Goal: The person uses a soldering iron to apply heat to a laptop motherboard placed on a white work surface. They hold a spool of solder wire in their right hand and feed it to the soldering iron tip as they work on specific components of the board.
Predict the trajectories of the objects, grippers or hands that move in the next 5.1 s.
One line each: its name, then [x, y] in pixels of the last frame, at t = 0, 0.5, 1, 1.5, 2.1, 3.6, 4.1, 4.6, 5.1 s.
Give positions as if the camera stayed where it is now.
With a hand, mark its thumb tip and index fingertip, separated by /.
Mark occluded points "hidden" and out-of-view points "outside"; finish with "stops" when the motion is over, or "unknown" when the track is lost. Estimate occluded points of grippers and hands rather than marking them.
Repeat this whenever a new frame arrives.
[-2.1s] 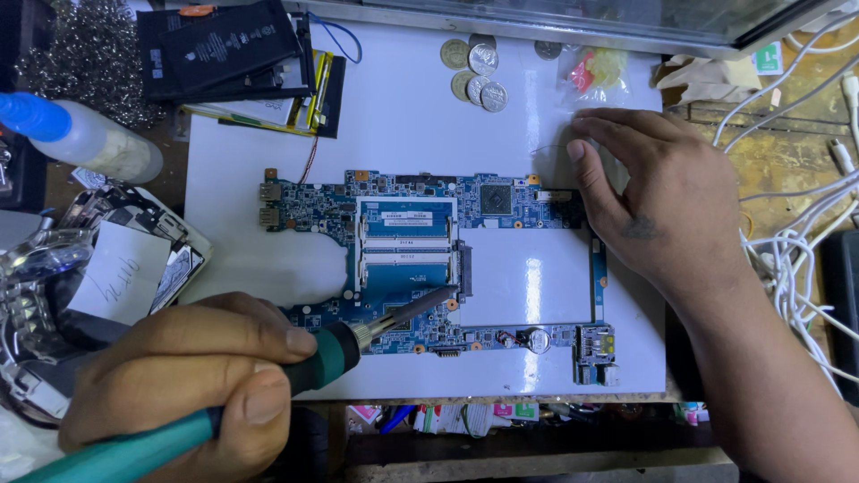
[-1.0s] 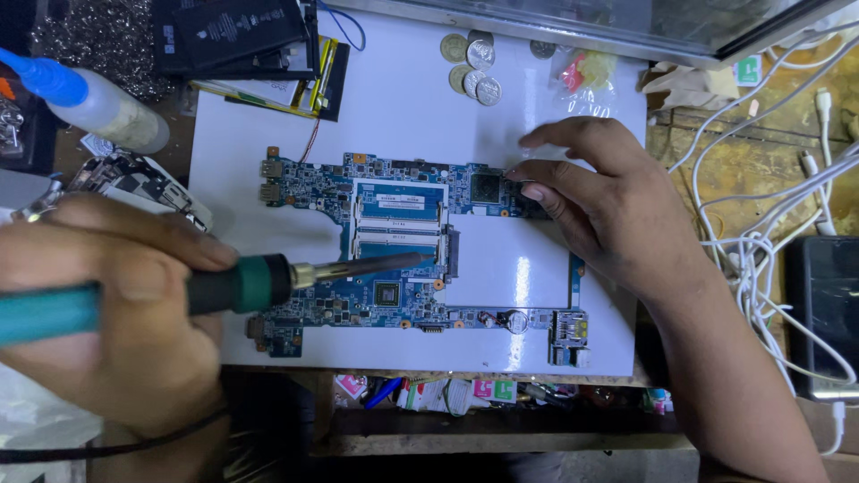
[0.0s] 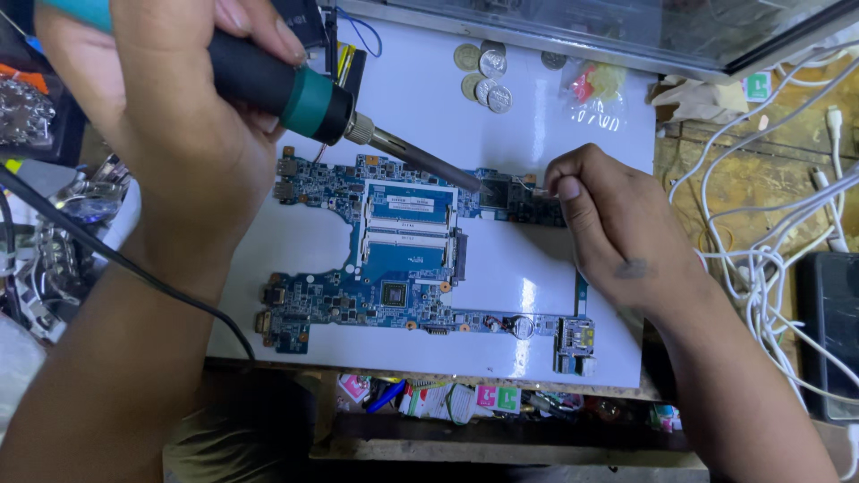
teal and black soldering iron: [275, 87] [295, 45] [293, 67] [295, 111] [336, 135] [343, 140] [354, 153] stops
thin solder wire: [532, 186] [497, 203] [488, 214] [473, 234] stops
left hand: outside/[226, 41] outside/[279, 33] outside/[257, 50] [224, 13]/[257, 65] [294, 21]/[316, 104] [307, 32]/[320, 112] [321, 47]/[325, 106] [321, 62]/[335, 103] [325, 52]/[329, 112]
right hand: [562, 180]/[552, 185] [516, 215]/[520, 200] [508, 221]/[508, 206] [508, 242]/[487, 227] [511, 248]/[482, 230] [501, 243]/[481, 225] [497, 241]/[490, 226] [492, 241]/[503, 232] [494, 242]/[495, 228]

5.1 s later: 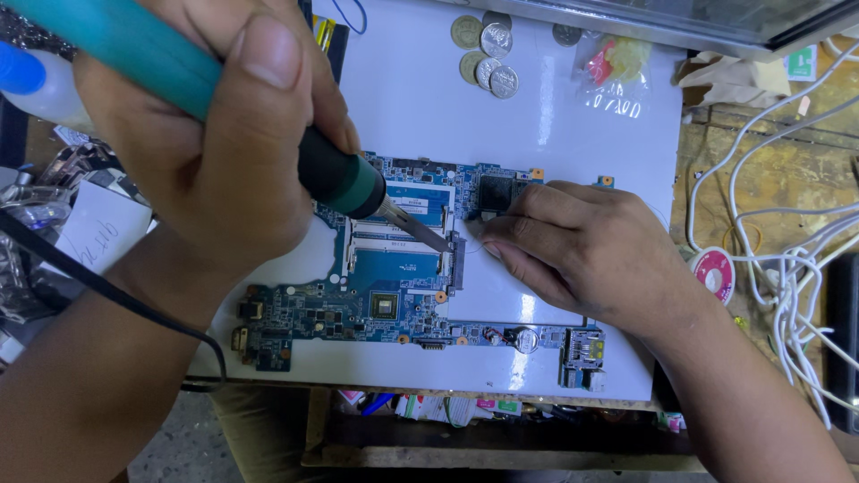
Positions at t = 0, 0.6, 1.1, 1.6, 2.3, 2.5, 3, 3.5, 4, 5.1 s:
teal and black soldering iron: [322, 165] [320, 164] [309, 160] [318, 161] [320, 164] [312, 173] [309, 210] [322, 201] [310, 197] [307, 201]
thin solder wire: [474, 244] [474, 243] [473, 241] [472, 240] [493, 229] [519, 179] [513, 182] hidden hidden hidden
left hand: [264, 41]/[287, 113] [264, 39]/[281, 121] [256, 36]/[278, 144] [259, 28]/[279, 135] [258, 33]/[289, 131] [253, 48]/[284, 127] [281, 94]/[287, 156] [275, 80]/[282, 140] [262, 70]/[268, 141] [255, 82]/[271, 146]
right hand: [497, 252]/[499, 235] [497, 252]/[504, 239] [498, 253]/[502, 239] [497, 253]/[503, 241] [520, 239]/[521, 225] [540, 193]/[545, 180] [553, 200]/[539, 164] [532, 198]/[527, 178] [516, 209]/[524, 173] [496, 233]/[528, 171]

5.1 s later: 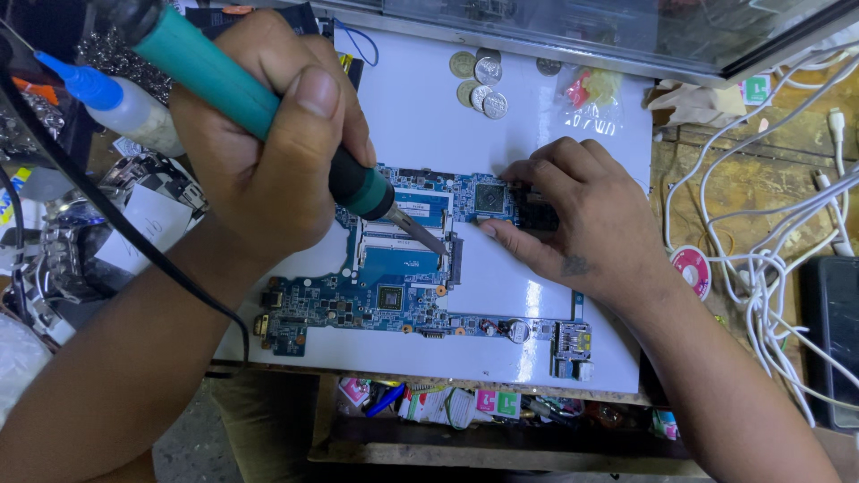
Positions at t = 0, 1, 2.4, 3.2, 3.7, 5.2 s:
teal and black soldering iron: [344, 174] [274, 164] [270, 200] [279, 233] [300, 233] [306, 240]
left hand: [318, 84]/[318, 136] [207, 103]/[221, 125] [242, 123]/[229, 166] [256, 171]/[236, 188] [291, 172]/[260, 203] [302, 184]/[262, 213]
right hand: [487, 230]/[512, 177] [488, 236]/[513, 176] [479, 344]/[484, 289] outside [503, 218]/[499, 180] [480, 241]/[476, 168]

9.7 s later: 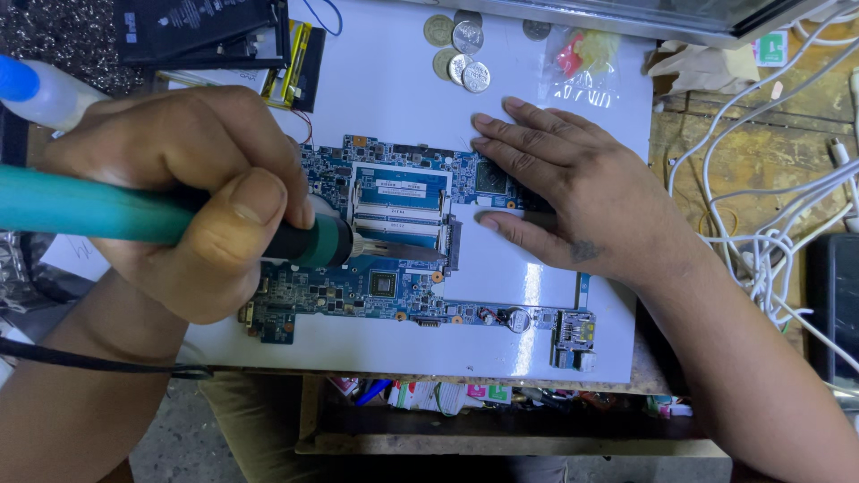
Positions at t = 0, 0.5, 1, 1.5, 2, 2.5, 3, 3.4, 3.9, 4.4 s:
teal and black soldering iron: [289, 239] [281, 237] [287, 235] [288, 236] [289, 236] [288, 238] [277, 224] [252, 210] [267, 198] [282, 168]
left hand: [273, 173]/[232, 209] [270, 171]/[229, 207] [271, 166]/[240, 205] [276, 165]/[239, 205] [275, 162]/[242, 201] [275, 166]/[237, 207] [262, 149]/[227, 191] [234, 130]/[203, 176] [270, 94]/[219, 142] [259, 69]/[229, 120]

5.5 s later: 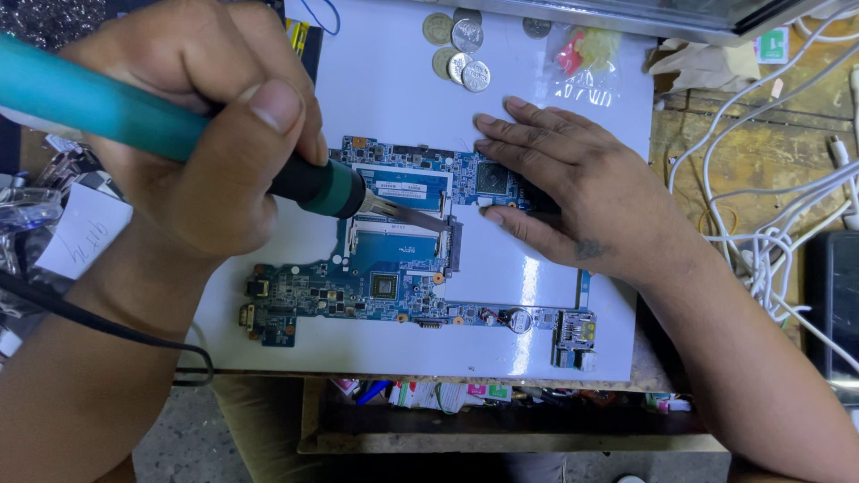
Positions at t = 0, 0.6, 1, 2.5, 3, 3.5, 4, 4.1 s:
left hand: [279, 86]/[253, 132] [284, 89]/[256, 138] [291, 90]/[260, 146] [291, 102]/[262, 146] stops

